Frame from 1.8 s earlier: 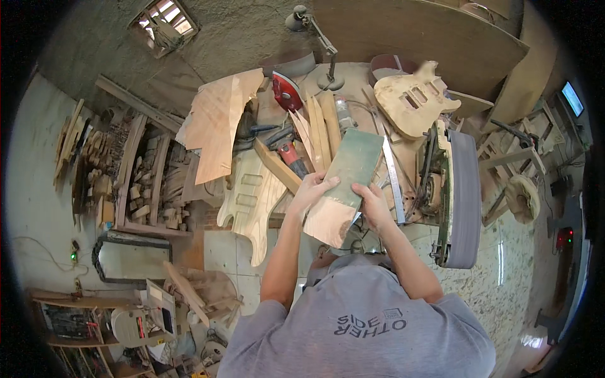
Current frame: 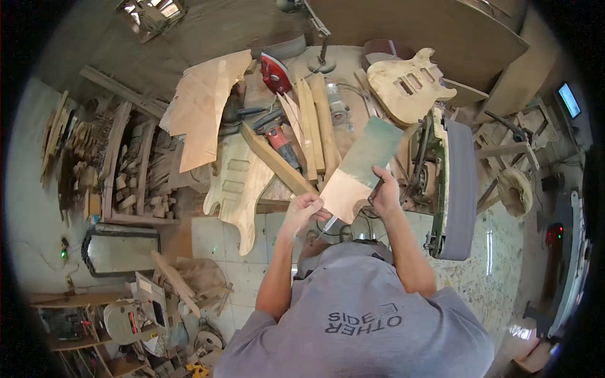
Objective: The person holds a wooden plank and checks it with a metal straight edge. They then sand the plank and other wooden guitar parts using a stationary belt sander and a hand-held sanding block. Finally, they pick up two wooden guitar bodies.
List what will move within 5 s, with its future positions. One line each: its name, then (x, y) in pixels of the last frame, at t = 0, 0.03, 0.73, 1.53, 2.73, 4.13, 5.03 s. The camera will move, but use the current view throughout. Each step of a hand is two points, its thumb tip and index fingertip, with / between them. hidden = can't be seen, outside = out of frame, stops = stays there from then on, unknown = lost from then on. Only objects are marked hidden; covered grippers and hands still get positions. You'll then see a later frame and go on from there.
wide wooden plank with one green face: (361, 170) (362, 169) (365, 160) (382, 216) (477, 226) (469, 187) (485, 168)
left hand: (321, 199)/(323, 202) (321, 200)/(323, 203) (346, 211)/(342, 207) (299, 214)/(303, 208) (421, 219)/(420, 226) (462, 167)/(460, 158) (476, 213)/(481, 200)
right hand: (377, 166)/(370, 162) (376, 166)/(369, 161) (384, 150)/(361, 152) (468, 220)/(450, 196) (516, 232)/(518, 213) (500, 192)/(493, 189) (506, 141)/(499, 135)

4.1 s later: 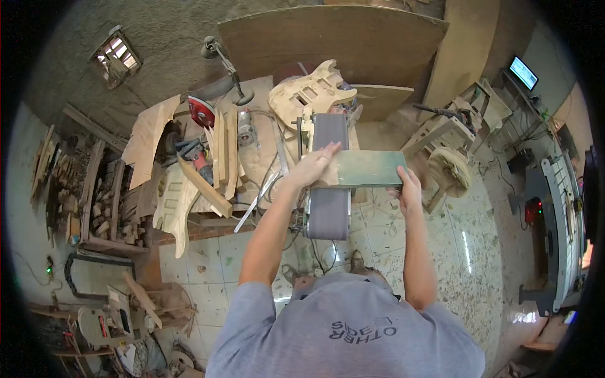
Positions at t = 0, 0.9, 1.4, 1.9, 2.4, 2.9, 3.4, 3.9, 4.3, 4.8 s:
wide wooden plank with one green face: (355, 169) (363, 144) (337, 145) (341, 143) (331, 148) (353, 135) (350, 161) (357, 164) (346, 164) (362, 164)
left hand: (330, 150)/(338, 144) (349, 188)/(350, 173) (333, 177)/(328, 149) (338, 178)/(335, 146) (325, 183)/(323, 151) (331, 179)/(327, 140) (314, 161)/(319, 154) (336, 149)/(339, 139) (312, 138)/(323, 137) (340, 143)/(344, 142)
right hand: (400, 166)/(396, 167) (394, 114)/(391, 112) (349, 102)/(355, 100) (347, 103)/(363, 100) (338, 110)/(356, 106) (386, 116)/(394, 116) (395, 141)/(391, 139) (397, 157)/(395, 155) (384, 158)/(383, 155) (402, 154)/(399, 154)

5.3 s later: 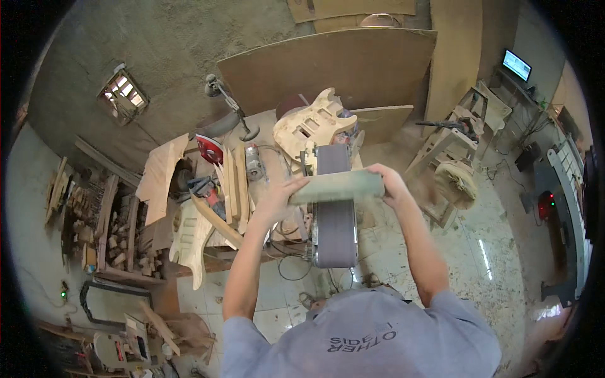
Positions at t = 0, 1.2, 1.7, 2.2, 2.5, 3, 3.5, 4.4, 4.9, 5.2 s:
wide wooden plank with one green face: (336, 186) (320, 175) (320, 172) (322, 171) (322, 170) (370, 159) (388, 178) (438, 228) (391, 205) (391, 217)
long narrow wooden guitar neck blank: (242, 185) (242, 185) (242, 185) (242, 185) (242, 185) (242, 185) (242, 185) (235, 177) (209, 154) (221, 150)
left hand: (306, 206)/(310, 178) (300, 191)/(302, 182) (299, 189)/(305, 181) (299, 190)/(305, 181) (305, 194)/(306, 181) (347, 188)/(353, 176) (266, 229)/(267, 230) (255, 172)/(253, 161) (212, 128)/(216, 126) (228, 134)/(236, 127)
right hand: (374, 163)/(370, 169) (362, 135)/(362, 143) (362, 128)/(361, 136) (363, 126)/(360, 133) (362, 124)/(360, 132) (412, 146)/(346, 142) (421, 159)/(377, 153) (471, 224)/(449, 199) (426, 190)/(390, 171) (426, 201)/(395, 181)

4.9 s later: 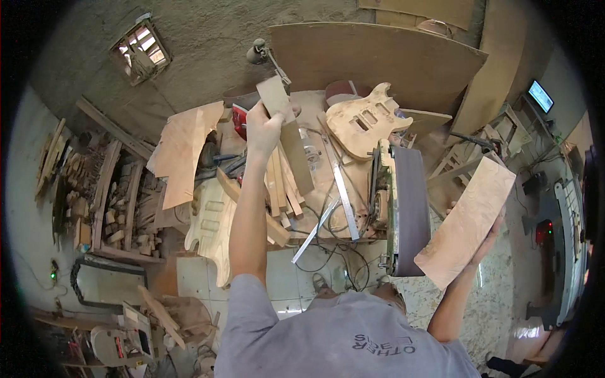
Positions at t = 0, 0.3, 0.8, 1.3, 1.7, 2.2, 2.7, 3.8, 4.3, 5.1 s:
wide wooden plank with one green face: (469, 224) (467, 234) (489, 172) (521, 175) (528, 188) (520, 189) (482, 147) (434, 115) (435, 110) (444, 92)
long narrow wooden guitar neck blank: (290, 138) (304, 136) (414, 182) (463, 233) (455, 250) (454, 254) (429, 265) (413, 244) (412, 241) (422, 239)
left hand: (289, 104)/(289, 102) (307, 116)/(312, 108) (411, 154)/(403, 123) (465, 234)/(473, 197) (463, 251)/(477, 213) (464, 249)/(475, 209) (453, 225)/(447, 211) (420, 160)/(426, 171) (418, 165)/(419, 174) (427, 147)/(425, 165)
right hand: (501, 217)/(472, 192) (498, 225)/(474, 203) (515, 173)/(490, 147) (542, 193)/(523, 143) (547, 221)/(535, 157) (541, 216)/(524, 157) (504, 147)/(504, 133) (443, 103)/(444, 95) (464, 104)/(450, 98) (436, 111)/(437, 102)

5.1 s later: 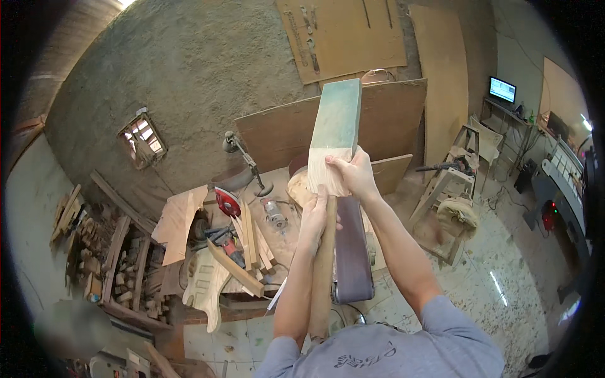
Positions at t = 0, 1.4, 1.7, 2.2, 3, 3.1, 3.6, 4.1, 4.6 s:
wide wooden plank with one green face: (335, 138) (292, 122) (307, 124) (310, 122) (304, 126) (306, 125) (316, 127) (318, 131) (326, 130)
long narrow wooden guitar neck blank: (324, 255) (309, 244) (320, 242) (323, 242) (325, 244) (326, 243) (329, 243) stops
left hand: (323, 186)/(336, 201) (294, 193)/(314, 209) (304, 200)/(322, 200) (316, 197)/(325, 201) (315, 201)/(326, 204) (316, 201)/(327, 204) (321, 200)/(329, 205) (321, 201)/(330, 205) (336, 205)/(337, 202)
right hand: (329, 156)/(335, 149) (301, 159)/(300, 128) (313, 155)/(315, 131) (315, 152)/(321, 132) (314, 155)/(321, 139) (316, 155)/(323, 141) (322, 155)/(329, 143) (323, 156)/(327, 144) (330, 155)/(332, 142)

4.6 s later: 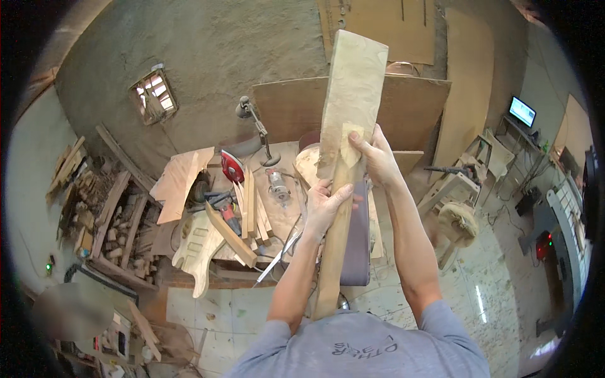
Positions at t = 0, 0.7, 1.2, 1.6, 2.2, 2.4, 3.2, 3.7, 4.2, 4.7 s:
wide wooden plank with one green face: (352, 107) (353, 106) (353, 103) (348, 101) (341, 107) (336, 106) (330, 110) (328, 109) (331, 111) (335, 123)
long narrow wooden guitar neck blank: (337, 223) (340, 223) (340, 221) (339, 220) (337, 223) (334, 223) (331, 224) (330, 224) (331, 226) (341, 237)
left hand: (350, 184)/(350, 181) (352, 186)/(352, 179) (353, 186)/(353, 176) (353, 189)/(354, 179) (344, 183)/(347, 177) (343, 178)/(347, 179) (335, 176)/(341, 181) (330, 167)/(330, 158) (332, 169)/(333, 163) (340, 182)/(337, 175)
right hand: (353, 131)/(355, 120) (355, 133)/(356, 119) (356, 132)/(357, 113) (353, 133)/(355, 113) (344, 133)/(352, 120) (338, 135)/(348, 123) (335, 140)/(341, 123) (334, 141)/(339, 123) (336, 142)/(343, 124) (357, 146)/(351, 139)

